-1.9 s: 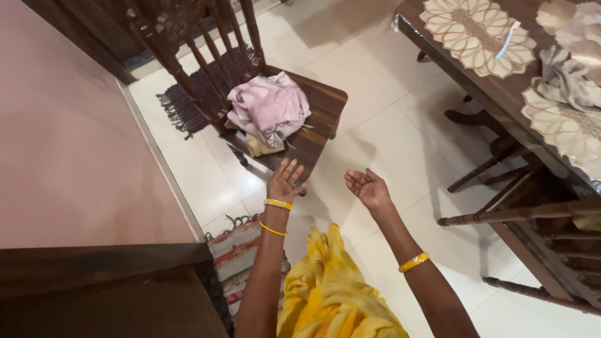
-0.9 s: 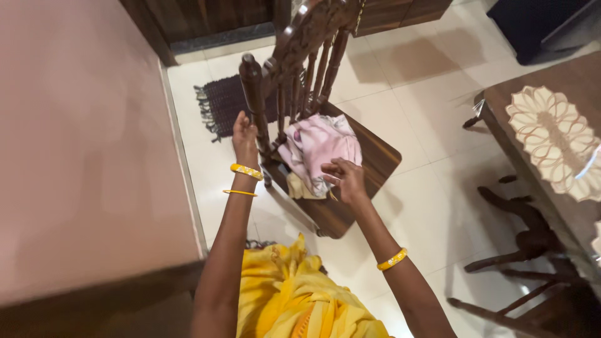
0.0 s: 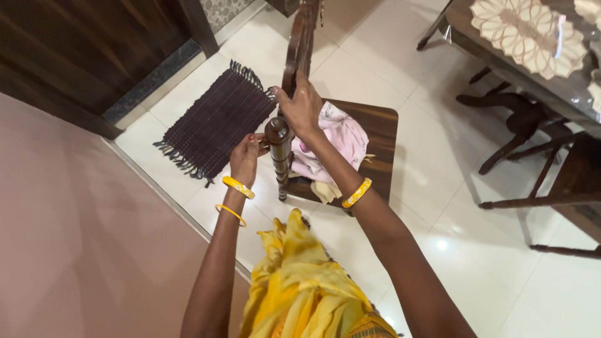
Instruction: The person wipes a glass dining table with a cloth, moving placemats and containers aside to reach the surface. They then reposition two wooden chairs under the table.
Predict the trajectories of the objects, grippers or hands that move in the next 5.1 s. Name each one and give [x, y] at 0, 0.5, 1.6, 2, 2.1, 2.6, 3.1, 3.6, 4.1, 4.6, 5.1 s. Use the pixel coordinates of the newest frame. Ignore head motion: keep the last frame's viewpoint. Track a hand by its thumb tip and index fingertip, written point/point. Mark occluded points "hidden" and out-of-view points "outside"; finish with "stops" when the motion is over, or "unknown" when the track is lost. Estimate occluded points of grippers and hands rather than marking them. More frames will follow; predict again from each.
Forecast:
carved dark wooden chair: [308, 122] [306, 128] [316, 119] [314, 101] [326, 126] [344, 167] [343, 169] [381, 180] [425, 193] [460, 188] [456, 186]
left hand: [253, 136]/[267, 136] [270, 90]/[278, 91] [296, 87]/[298, 88] [294, 81]/[304, 86] [295, 80]/[312, 92] [318, 97]/[324, 122] [335, 114]/[341, 123] [366, 123]/[376, 138] [414, 153]/[423, 163] [455, 145]/[463, 160] [460, 144]/[466, 148]
right hand: [277, 89]/[301, 72] [276, 96]/[291, 83] [273, 94]/[289, 87] [237, 61]/[251, 56] [223, 94]/[237, 91] [317, 189]/[316, 179] [324, 192]/[324, 189] [363, 189]/[368, 190] [431, 214]/[439, 217] [466, 214]/[471, 219] [469, 213]/[479, 215]

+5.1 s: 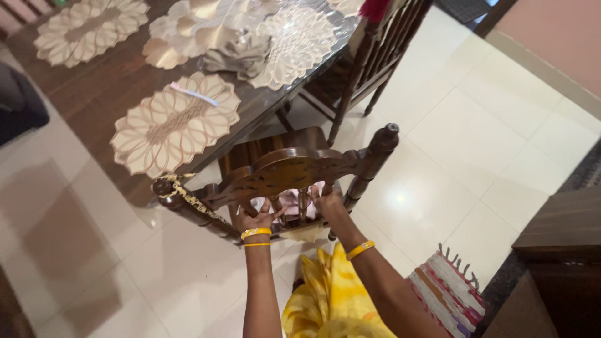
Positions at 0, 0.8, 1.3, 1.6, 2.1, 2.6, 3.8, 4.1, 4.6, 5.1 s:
carved dark wooden chair: [284, 186] [309, 198] [303, 195] [310, 203] [304, 191] [301, 147] [259, 129] [266, 108] [254, 81] [257, 82]
left hand: [241, 204]/[246, 194] [261, 227]/[267, 218] [233, 217]/[185, 218] [215, 197]/[214, 193] [220, 210]/[219, 202] [248, 156]/[247, 150] [185, 129]/[185, 129] [201, 108]/[199, 106] [168, 53]/[166, 51] [180, 61]/[179, 60]
right hand: [315, 196]/[317, 185] [345, 184]/[332, 190] [347, 182]/[338, 184] [351, 177]/[339, 179] [346, 158]/[336, 156] [337, 112]/[330, 112] [312, 105]/[301, 103] [310, 85]/[299, 84] [295, 73]/[290, 74] [293, 70]/[287, 68]

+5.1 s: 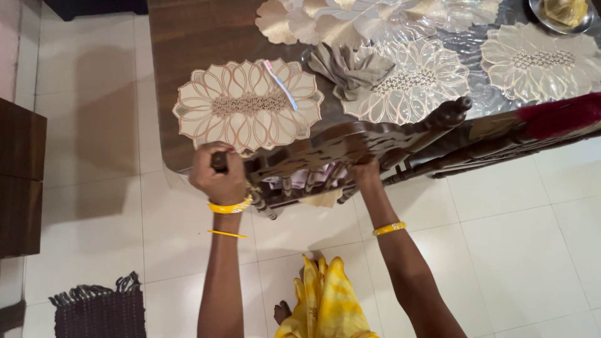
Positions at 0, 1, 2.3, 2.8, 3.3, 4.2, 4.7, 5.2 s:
carved dark wooden chair: [315, 165] [314, 164] [314, 160] [300, 166] [286, 149] [375, 208] stops
left hand: [229, 150]/[227, 151] [226, 140]/[225, 140] [227, 136]/[223, 136] [230, 137]/[225, 134] [225, 137]/[217, 133] [183, 160]/[195, 155] [182, 101]/[189, 99] [185, 58]/[191, 57]
right hand: [367, 145]/[361, 141] [364, 150]/[359, 150] [360, 147]/[354, 152] [368, 136]/[369, 131] [334, 99]/[336, 95] [195, 77]/[200, 73] [215, 107]/[222, 108] [210, 91]/[214, 96]

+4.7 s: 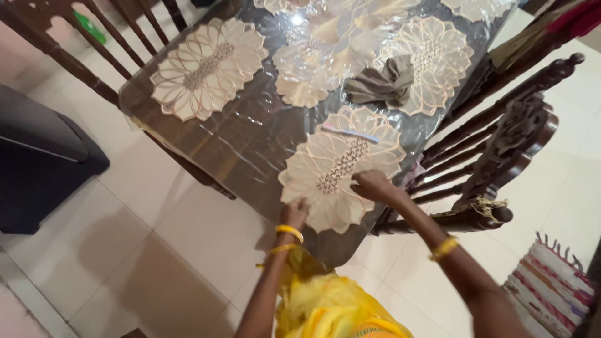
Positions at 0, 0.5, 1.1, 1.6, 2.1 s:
pink and blue toothbrush: [349, 134] [349, 134] [349, 134] [341, 101] [334, 99]
left hand: [306, 205]/[305, 199] [266, 170]/[266, 166] [268, 140]/[269, 118] [286, 122]/[283, 89] [292, 118]/[286, 85]
right hand: [353, 186]/[356, 182] [310, 178]/[315, 179] [314, 146]/[318, 151] [345, 102]/[349, 98] [336, 97]/[336, 95]

